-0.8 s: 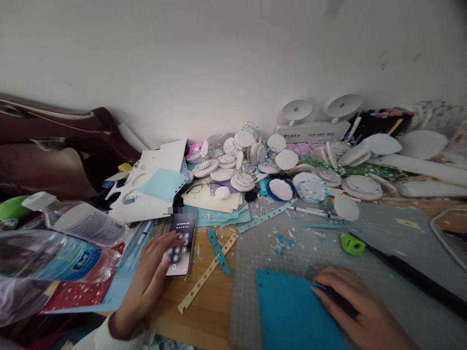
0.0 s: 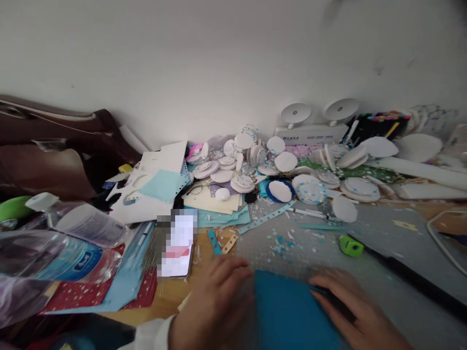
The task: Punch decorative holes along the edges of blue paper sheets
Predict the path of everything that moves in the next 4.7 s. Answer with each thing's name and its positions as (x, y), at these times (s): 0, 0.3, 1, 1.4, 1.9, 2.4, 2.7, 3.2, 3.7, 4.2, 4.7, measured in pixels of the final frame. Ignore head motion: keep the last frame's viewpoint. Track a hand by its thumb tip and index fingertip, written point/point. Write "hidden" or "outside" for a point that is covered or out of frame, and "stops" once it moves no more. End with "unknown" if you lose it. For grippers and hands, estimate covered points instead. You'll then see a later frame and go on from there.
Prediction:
blue paper sheet with punched edge: (292, 313) (293, 318) (287, 315) (283, 312) (284, 312) (293, 333) (292, 333) (290, 334) (299, 339) (299, 341) (296, 347)
short black pen: (335, 302) (335, 307) (317, 297) (315, 295) (314, 294) (324, 310) hidden hidden hidden hidden hidden
left hand: (246, 291)/(255, 275) (277, 293)/(276, 285) (278, 294)/(277, 288) (197, 231)/(166, 216) (190, 228)/(169, 214) (262, 297)/(275, 285) (273, 299)/(277, 293) (273, 305)/(279, 296) (286, 324)/(283, 292) (283, 321)/(282, 292) (286, 322)/(283, 295)
right hand: (318, 291)/(308, 285) (322, 295)/(310, 290) (320, 308)/(294, 293) (316, 300)/(290, 287) (314, 301)/(289, 290) (307, 296)/(293, 296) (308, 299)/(293, 301) (320, 322)/(292, 303) (318, 327)/(293, 299) (322, 336)/(293, 306) (314, 336)/(287, 304)

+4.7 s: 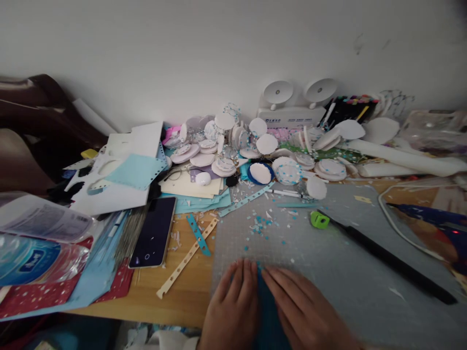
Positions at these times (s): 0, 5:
blue paper sheet with punched edge: (268, 311) (253, 295)
left hand: (260, 292)/(259, 269) (242, 305)/(250, 254)

